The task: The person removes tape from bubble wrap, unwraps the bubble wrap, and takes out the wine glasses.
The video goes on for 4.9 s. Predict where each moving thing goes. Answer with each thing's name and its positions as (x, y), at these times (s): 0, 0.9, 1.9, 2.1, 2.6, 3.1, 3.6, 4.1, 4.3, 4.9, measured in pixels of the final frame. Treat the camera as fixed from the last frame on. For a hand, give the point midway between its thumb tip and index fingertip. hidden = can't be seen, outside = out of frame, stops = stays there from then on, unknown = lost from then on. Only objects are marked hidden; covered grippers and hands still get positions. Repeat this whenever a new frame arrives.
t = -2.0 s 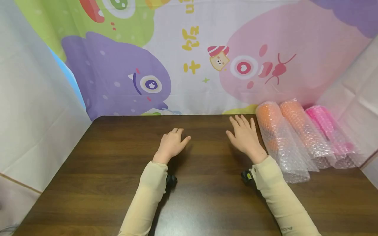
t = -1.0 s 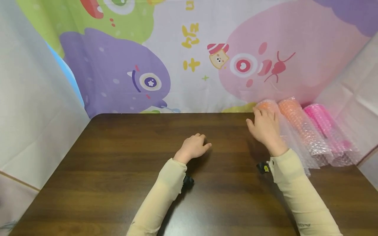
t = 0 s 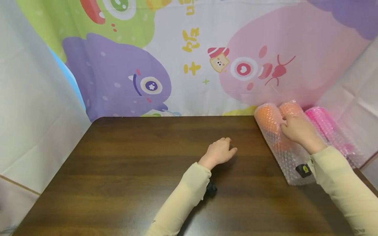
clear bubble wrap sheet: (284, 146) (281, 147) (265, 146) (259, 146) (247, 146) (240, 145) (235, 145) (229, 146) (224, 148) (214, 153)
orange wine glass: (272, 127) (269, 129) (252, 129) (249, 128) (241, 128) (236, 127) (230, 126) (224, 128) (221, 128) (211, 133)
left hand: (229, 143) (260, 147) (249, 142) (244, 142) (231, 142) (224, 135) (221, 135) (216, 137) (213, 139) (203, 144)
right hand: (276, 120) (278, 133) (261, 133) (257, 134) (247, 134) (243, 130) (234, 131) (228, 131) (226, 132) (216, 136)

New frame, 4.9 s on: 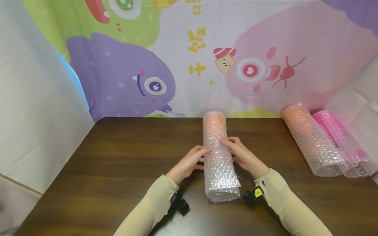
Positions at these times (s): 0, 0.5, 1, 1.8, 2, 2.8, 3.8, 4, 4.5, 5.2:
clear bubble wrap sheet: (219, 157) (214, 160) (208, 166) (201, 172) (199, 172) (196, 172) stops
orange wine glass: (216, 136) (212, 137) (207, 141) (200, 146) (198, 146) (197, 146) stops
left hand: (207, 147) (203, 150) (198, 155) (191, 161) (189, 161) (180, 149) (196, 135) (196, 135) (193, 135) (191, 136)
right hand: (221, 138) (217, 140) (212, 145) (205, 150) (203, 150) (202, 150) (200, 151) (200, 150) (202, 146) (200, 146)

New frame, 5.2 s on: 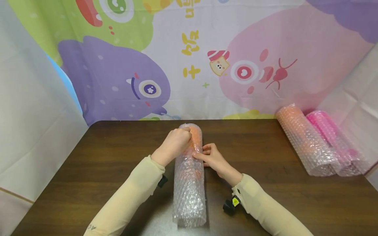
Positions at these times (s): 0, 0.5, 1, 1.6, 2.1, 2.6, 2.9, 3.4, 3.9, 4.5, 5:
left hand: (186, 139) (185, 138) (185, 139) (186, 138) (185, 136) (183, 131) (181, 124) stops
right hand: (196, 149) (196, 148) (195, 147) (195, 147) (195, 148) (195, 149) (195, 149) (195, 148) (196, 133) (189, 125) (187, 126)

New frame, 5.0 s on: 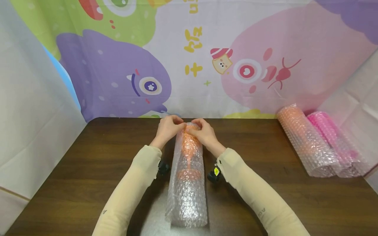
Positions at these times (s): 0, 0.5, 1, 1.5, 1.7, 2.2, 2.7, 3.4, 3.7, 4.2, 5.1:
clear bubble wrap sheet: (187, 174) (188, 175) (187, 175) (185, 175) (183, 174) (180, 174) stops
left hand: (183, 123) (180, 123) (176, 123) (174, 124) (173, 124) (171, 125) (170, 125) (175, 120) (178, 122) stops

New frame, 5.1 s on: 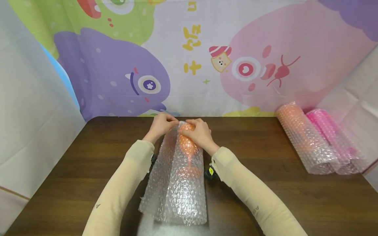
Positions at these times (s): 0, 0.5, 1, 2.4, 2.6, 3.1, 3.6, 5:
clear bubble wrap sheet: (178, 173) (177, 173) (177, 173) (175, 173) (175, 173) (171, 172) stops
left hand: (177, 122) (174, 122) (172, 122) (165, 123) (164, 122) (160, 121) (156, 122) (151, 126)

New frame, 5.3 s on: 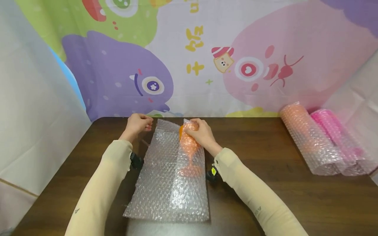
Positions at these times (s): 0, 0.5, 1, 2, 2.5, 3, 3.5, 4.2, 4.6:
left hand: (153, 120) (163, 121) (174, 121) (172, 121) (170, 122) (168, 123) stops
right hand: (187, 124) (185, 124) (186, 123) (188, 123) (190, 124) (191, 124) (193, 124) (197, 124) (200, 124)

